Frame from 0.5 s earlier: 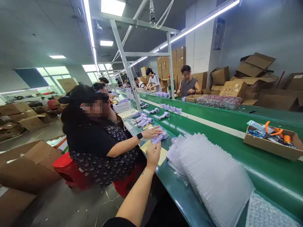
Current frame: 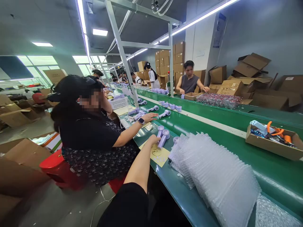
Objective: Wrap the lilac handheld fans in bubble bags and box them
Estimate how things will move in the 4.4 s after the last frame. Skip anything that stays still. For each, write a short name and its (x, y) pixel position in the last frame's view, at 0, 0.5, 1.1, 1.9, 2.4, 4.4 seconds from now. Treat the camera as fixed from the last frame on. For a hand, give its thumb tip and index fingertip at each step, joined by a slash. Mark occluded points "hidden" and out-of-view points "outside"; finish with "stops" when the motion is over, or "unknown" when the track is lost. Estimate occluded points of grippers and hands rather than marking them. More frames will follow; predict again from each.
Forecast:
lilac handheld fan: (163, 138) (181, 145) hidden hidden hidden hidden
clear bubble bag: (277, 214) (277, 214) outside outside outside outside
left hand: (160, 138)/(158, 139) (186, 160)/(183, 166) outside outside outside unknown

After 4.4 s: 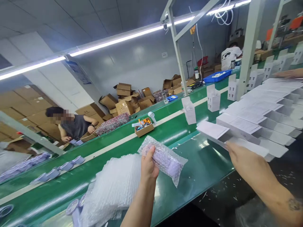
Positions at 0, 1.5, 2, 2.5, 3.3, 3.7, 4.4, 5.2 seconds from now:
clear bubble bag: (163, 160) (167, 138) hidden hidden hidden hidden hidden hidden
white product box: hidden (174, 140) (172, 130) (170, 121) stops
lilac handheld fan: (74, 212) (74, 212) (76, 216) (107, 180) (185, 170) (187, 177) (192, 183) (191, 189)
clear bubble bag: hidden hidden hidden hidden (148, 173) (145, 169) (148, 163) (162, 160)
left hand: (154, 145)/(152, 144) (130, 157)/(135, 152) (79, 218)/(74, 223) (107, 191)/(107, 185) (154, 198)/(150, 194) (148, 194)/(147, 194) (155, 179)/(153, 179) (163, 167)/(164, 167)

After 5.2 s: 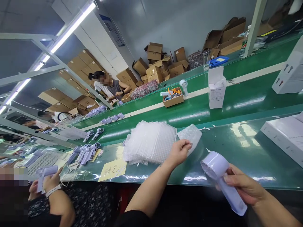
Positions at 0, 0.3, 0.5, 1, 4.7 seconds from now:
lilac handheld fan: (223, 181) (255, 172) (246, 169) (245, 198) (186, 147)
clear bubble bag: (190, 137) (200, 148) (198, 151) (199, 152) (183, 139)
left hand: (190, 145)/(192, 146) (184, 126)/(182, 127) (189, 128)/(190, 127) (203, 168)/(203, 170) (172, 126)/(171, 123)
right hand: (225, 178)/(215, 167) (256, 167)/(242, 158) (246, 162)/(241, 158) (241, 190)/(226, 167) (287, 171)/(258, 160)

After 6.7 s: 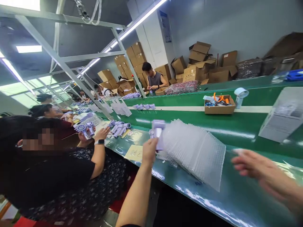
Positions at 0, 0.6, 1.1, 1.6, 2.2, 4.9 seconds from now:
lilac handheld fan: (158, 133) outside outside outside outside (263, 158)
clear bubble bag: hidden (210, 156) (229, 159) (242, 160) (243, 164) (265, 167)
left hand: (159, 140)/(162, 146) (215, 179)/(215, 183) (253, 184)/(248, 185) (267, 192)/(271, 190) (247, 198)/(254, 198) (300, 190)/(277, 166)
right hand: (234, 157)/(226, 155) outside/(289, 212) (283, 224)/(267, 207) outside/(273, 195) (286, 224)/(273, 200) outside

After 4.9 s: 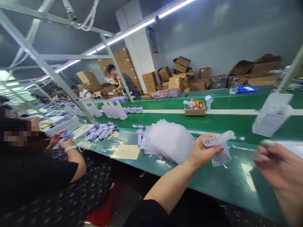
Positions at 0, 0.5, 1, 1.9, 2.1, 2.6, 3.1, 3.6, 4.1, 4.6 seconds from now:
lilac handheld fan: (218, 141) (224, 148) (232, 155) stops
clear bubble bag: (220, 148) (227, 153) (234, 158) stops
lilac handheld fan: (140, 136) (143, 133) (147, 134) (213, 179) (215, 185) (222, 184) (222, 182) (215, 178) (222, 174) (216, 172)
clear bubble bag: hidden hidden hidden (203, 142) (203, 141) (209, 142) (210, 135) (207, 142) (208, 137) (204, 138)
left hand: (224, 148)/(218, 139) (151, 134)/(151, 134) (148, 139)/(150, 139) (199, 159)/(197, 158) (201, 155)/(199, 156) (195, 157)/(197, 158) (200, 160)/(204, 158) (197, 157)/(199, 158) (205, 149)/(207, 149) (204, 151)/(206, 148)

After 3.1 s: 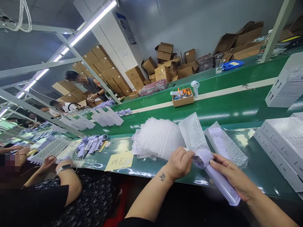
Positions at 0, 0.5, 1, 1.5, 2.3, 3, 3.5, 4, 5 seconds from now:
lilac handheld fan: (216, 175) (207, 170) (213, 165) (204, 162) (208, 153) (196, 150) (182, 151) (202, 137) (207, 142)
clear bubble bag: (193, 132) (193, 138) (191, 134) (190, 133) (186, 135) (190, 149) (167, 155) (196, 138) (204, 142)
lilac handheld fan: hidden hidden hidden hidden hidden hidden hidden (135, 141) (215, 162)
clear bubble bag: hidden hidden hidden (181, 156) (181, 156) (181, 156) (181, 156) (181, 156) (189, 146)
left hand: (190, 158)/(194, 154) (188, 153)/(190, 153) (194, 144)/(196, 144) (195, 145)/(197, 141) (197, 145)/(198, 142) (190, 121)/(194, 124) (164, 137)/(168, 135) (139, 147)/(137, 146) (195, 163)/(194, 157)
right hand: (208, 162)/(205, 154) (204, 158)/(207, 156) (208, 153)/(210, 151) (202, 150)/(207, 147) (206, 145)/(207, 145) (216, 131)/(227, 140) unknown

